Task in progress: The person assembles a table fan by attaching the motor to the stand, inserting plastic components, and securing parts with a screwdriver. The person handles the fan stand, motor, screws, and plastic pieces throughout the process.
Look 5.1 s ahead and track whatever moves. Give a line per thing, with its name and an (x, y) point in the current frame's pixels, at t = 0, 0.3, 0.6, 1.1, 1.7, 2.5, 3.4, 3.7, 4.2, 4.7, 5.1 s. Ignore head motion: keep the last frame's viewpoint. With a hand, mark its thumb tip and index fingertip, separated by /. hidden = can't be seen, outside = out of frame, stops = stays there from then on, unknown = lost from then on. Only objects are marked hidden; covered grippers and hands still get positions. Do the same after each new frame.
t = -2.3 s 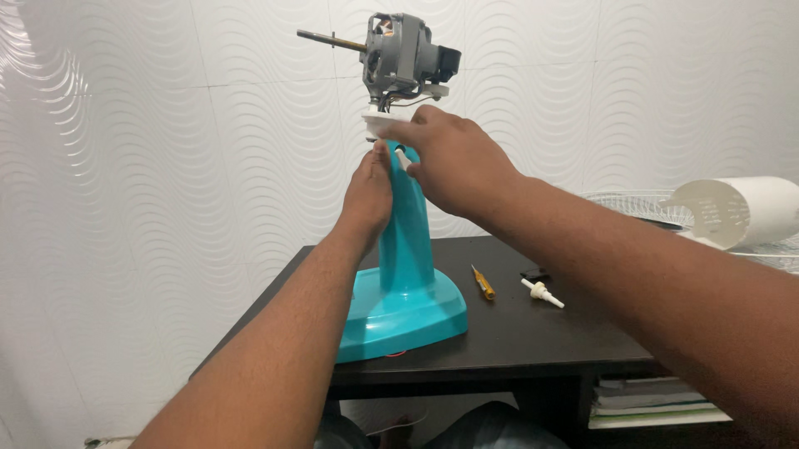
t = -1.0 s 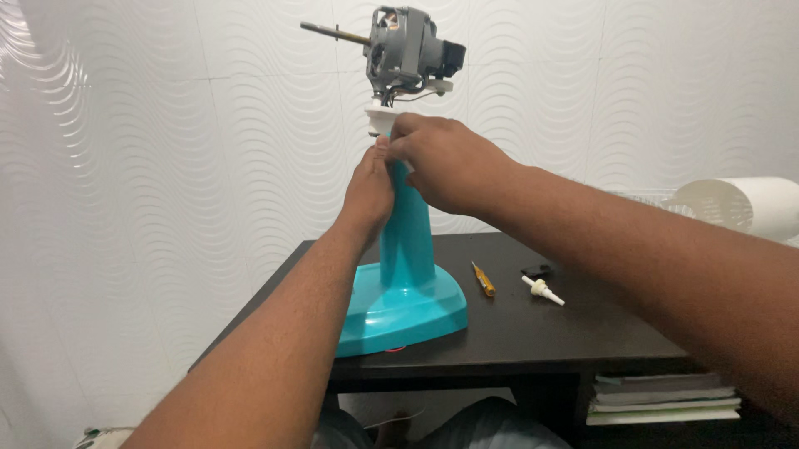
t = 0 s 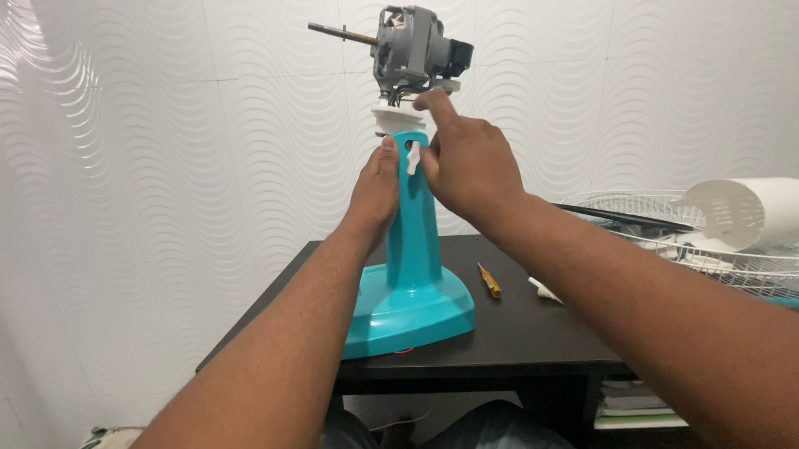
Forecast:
left hand: (386, 140)/(406, 151) (385, 140)/(403, 149) (384, 140)/(403, 146) (386, 142)/(405, 146) (387, 141)/(407, 146) (385, 145)/(403, 148) (380, 155)/(396, 152) stops
right hand: (430, 154)/(430, 127) (416, 178)/(437, 173) (412, 166)/(411, 146) (428, 175)/(390, 152) (409, 140)/(426, 181) (409, 171)/(432, 177) (410, 165)/(427, 173) (405, 149)/(428, 170) (421, 168)/(427, 166) (413, 155)/(429, 205) (445, 258)/(452, 268)

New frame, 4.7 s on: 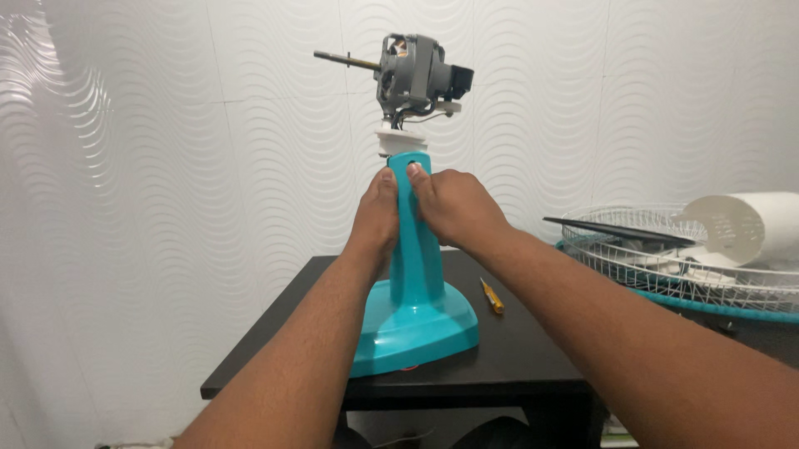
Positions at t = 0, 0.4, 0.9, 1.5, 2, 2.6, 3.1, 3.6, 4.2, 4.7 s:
turquoise fan stand with motor: (415, 234) (417, 229) (425, 242) (381, 231) (336, 236) (341, 247) (373, 245) (413, 224) (404, 237) (399, 245)
left hand: (385, 171)/(407, 172) (386, 168)/(402, 168) (446, 143)/(359, 137) (400, 162)/(373, 143) (391, 223)/(396, 187) (370, 264)/(399, 233) (399, 253)/(433, 232) (406, 266)/(445, 256) (407, 280)/(439, 255) (399, 294)/(424, 265)
right hand: (415, 171)/(432, 219) (448, 271)/(455, 280) (442, 295)/(454, 298) (435, 297)/(444, 304) (457, 259)/(524, 217) (423, 317)/(497, 213) (441, 297)/(496, 228) (429, 350)/(457, 269) (430, 356)/(475, 272) (520, 268)/(547, 257)

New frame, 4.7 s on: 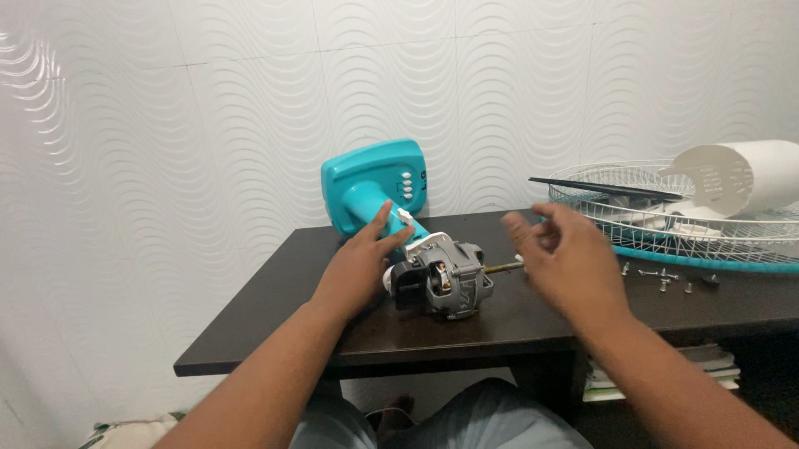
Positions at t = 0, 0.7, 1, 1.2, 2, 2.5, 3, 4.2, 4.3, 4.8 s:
turquoise fan stand with motor: (381, 210) (386, 208) (386, 208) (386, 208) (386, 208) (386, 208) (386, 208) (411, 225) (406, 228) (406, 238)
black plastic gearbox cover: (533, 245) (532, 244) (533, 243) (539, 231) (536, 243) (528, 202) (502, 205) (519, 256) (514, 259) (502, 288)
left hand: (385, 262)/(410, 231) (375, 247)/(379, 239) (373, 247)/(378, 241) (370, 245)/(376, 239) (370, 236)/(378, 234) (352, 203)/(358, 209) (331, 220)/(338, 221) (441, 265)/(433, 240) (441, 277)/(433, 241) (425, 294)/(426, 249)
right hand: (506, 226)/(535, 214) (538, 246)/(528, 233) (540, 250)/(532, 241) (546, 234)/(544, 224) (537, 241)/(533, 226) (530, 194)/(524, 178) (518, 210)/(513, 183) (530, 259)/(532, 244) (530, 261)/(532, 247) (513, 293)/(511, 278)

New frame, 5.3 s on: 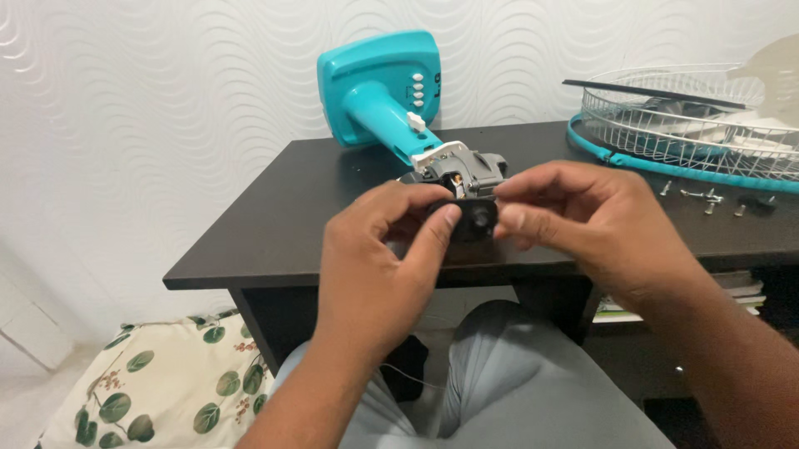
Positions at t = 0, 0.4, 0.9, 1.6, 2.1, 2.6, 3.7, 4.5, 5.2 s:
black plastic gearbox cover: (464, 220) (341, 179) (359, 209) (353, 216) (345, 225) (345, 225) (345, 225) hidden hidden
white plastic gear shaft: (533, 168) (533, 179) (527, 188) (510, 214) (491, 209) (477, 197) (471, 219) (503, 193) (527, 193)
left hand: (446, 211)/(441, 200) (330, 170)/(323, 165) (342, 189)/(333, 188) (507, 200)/(514, 214) (471, 192)/(507, 217) (439, 185)/(472, 207) (444, 187)/(466, 246) (394, 201)/(375, 170) (517, 180)/(518, 165)
right hand: (515, 223)/(508, 210) (540, 196)/(569, 174) (541, 191)/(543, 172) (513, 233)/(511, 216) (511, 237)/(524, 172) (495, 205)/(523, 149) (507, 239)/(482, 199) (509, 254)/(525, 170) (520, 238)/(562, 186)

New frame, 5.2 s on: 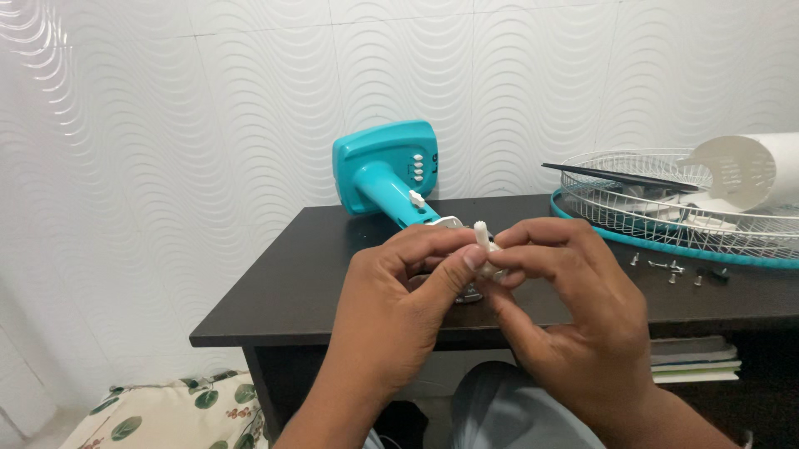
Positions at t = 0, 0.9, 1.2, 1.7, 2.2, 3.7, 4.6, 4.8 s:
white plastic gear shaft: (487, 256) (461, 273) (446, 287) (445, 290) (431, 271) (424, 277) stops
left hand: (475, 249)/(479, 238) (448, 263)/(462, 255) (436, 269)/(451, 265) (401, 256)/(395, 229) (415, 263)/(411, 237) (413, 261)/(418, 243) (408, 253)/(416, 245) (403, 249)/(413, 247)
right hand: (480, 284)/(499, 253) (468, 317)/(464, 245) (464, 329)/(448, 268) (446, 326)/(450, 277) (438, 305)/(439, 267) (429, 303)/(427, 270) (433, 312)/(424, 268) (425, 311)/(426, 258)

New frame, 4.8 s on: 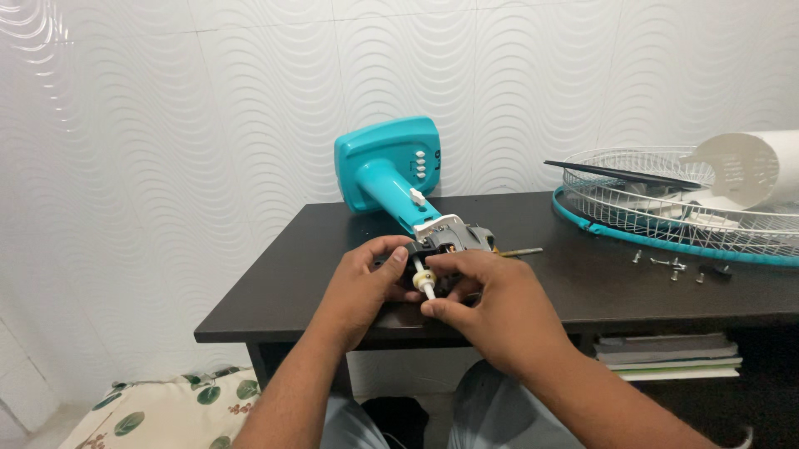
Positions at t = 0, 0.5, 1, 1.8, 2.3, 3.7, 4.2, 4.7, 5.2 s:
turquoise fan stand with motor: (397, 196) (393, 195) (392, 197) (397, 195) (427, 187) (432, 187) (434, 187) (432, 187) (422, 188)
black plastic gearbox cover: hidden hidden hidden hidden (376, 268) (425, 253) stops
white plastic gear shaft: (423, 279) (422, 278) (422, 270) (418, 257) (423, 247) stops
left hand: (404, 248)/(414, 246) (406, 254)/(417, 246) (406, 253)/(418, 247) (401, 251)/(387, 215) (385, 268)/(361, 240) (417, 265)/(411, 253) (413, 255)/(412, 251) (414, 247)/(407, 223) (428, 260)/(423, 225)
right hand: (426, 310)/(427, 257) (424, 311)/(427, 261) (425, 292)/(427, 265) (422, 278)/(420, 233) (417, 256)/(425, 223) (437, 272)/(426, 222) (435, 262)/(427, 222) (439, 244)/(430, 222) (440, 244)/(430, 224)

